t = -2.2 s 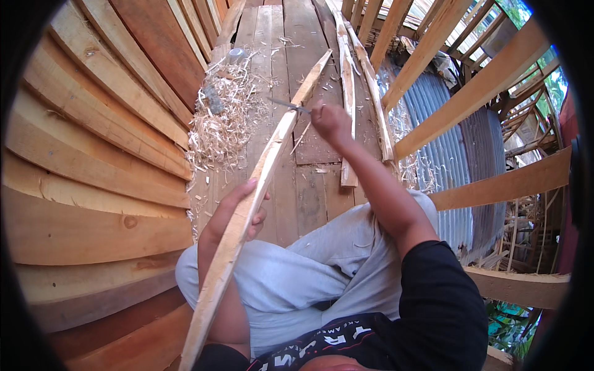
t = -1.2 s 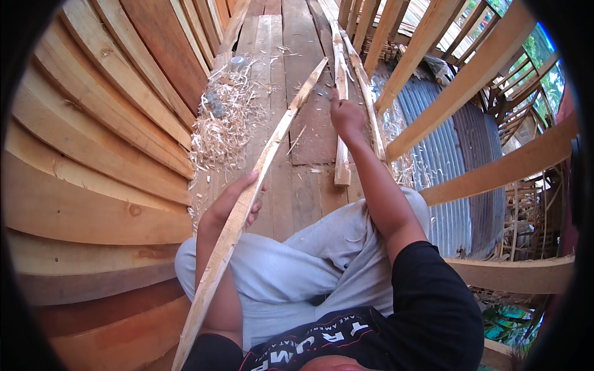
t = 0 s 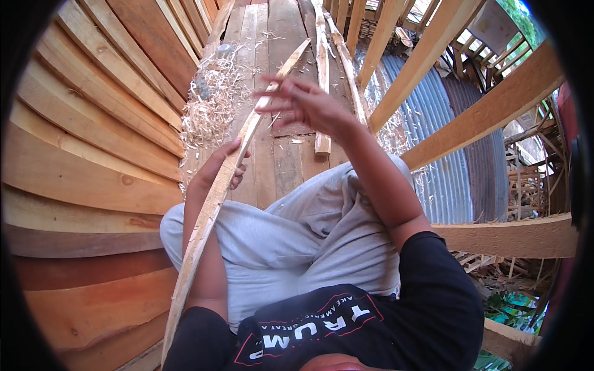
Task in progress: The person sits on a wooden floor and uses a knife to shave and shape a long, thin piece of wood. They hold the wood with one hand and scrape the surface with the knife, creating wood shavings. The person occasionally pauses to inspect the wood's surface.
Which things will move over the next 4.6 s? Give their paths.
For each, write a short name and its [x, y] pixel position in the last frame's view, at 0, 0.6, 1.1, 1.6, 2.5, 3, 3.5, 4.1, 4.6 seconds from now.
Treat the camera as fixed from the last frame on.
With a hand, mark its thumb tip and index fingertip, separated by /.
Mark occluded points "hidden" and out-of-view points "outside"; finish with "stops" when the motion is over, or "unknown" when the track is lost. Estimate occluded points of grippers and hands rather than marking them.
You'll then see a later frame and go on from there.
right hand: [279, 107]/[268, 110] [294, 154]/[277, 157] [283, 206]/[282, 201] [273, 206]/[275, 205] [277, 143]/[276, 142] [261, 168]/[260, 169] [282, 127]/[272, 115] [288, 116]/[279, 99] [310, 80]/[289, 90]

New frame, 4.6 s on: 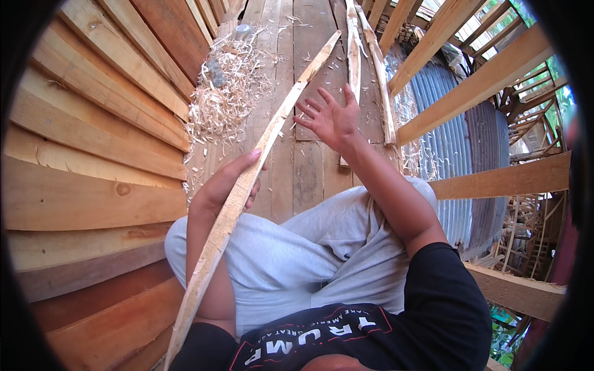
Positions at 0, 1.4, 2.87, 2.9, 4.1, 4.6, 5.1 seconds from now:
right hand: [346, 85]/[317, 89] [225, 157]/[210, 96] [175, 132]/[184, 97] [178, 130]/[187, 97] [166, 103]/[159, 95] [179, 82]/[181, 92] [180, 97]/[195, 115]

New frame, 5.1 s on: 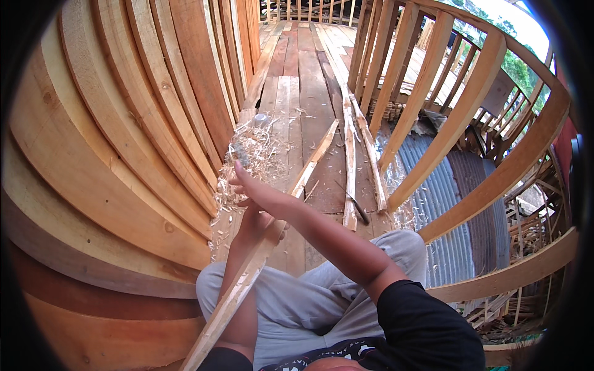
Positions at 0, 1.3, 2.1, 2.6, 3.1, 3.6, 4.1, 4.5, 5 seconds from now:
right hand: [235, 166]/[234, 183] [365, 169]/[366, 142] [350, 177]/[339, 155] [350, 180]/[336, 153] [347, 177]/[338, 153] [346, 179]/[334, 156] [337, 168]/[336, 172] [354, 177]/[351, 161] [382, 157]/[349, 154]

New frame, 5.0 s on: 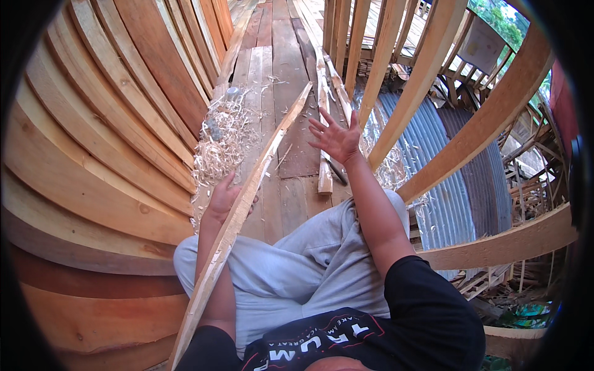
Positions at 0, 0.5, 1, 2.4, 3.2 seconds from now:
long tapered wooden stave: [248, 194] [242, 197] [247, 194] [245, 192] [188, 58]
knife with dark handle: [330, 165] [328, 173] [327, 145] [266, 193] [244, 38]
left hand: [233, 169]/[259, 188] [230, 172]/[254, 189] [234, 170]/[260, 188] [228, 167]/[259, 184] [142, 296]/[149, 277]
right hand: [354, 113]/[320, 114] [316, 165]/[332, 155] [333, 154]/[334, 153] [264, 179]/[264, 179] [253, 60]/[253, 60]

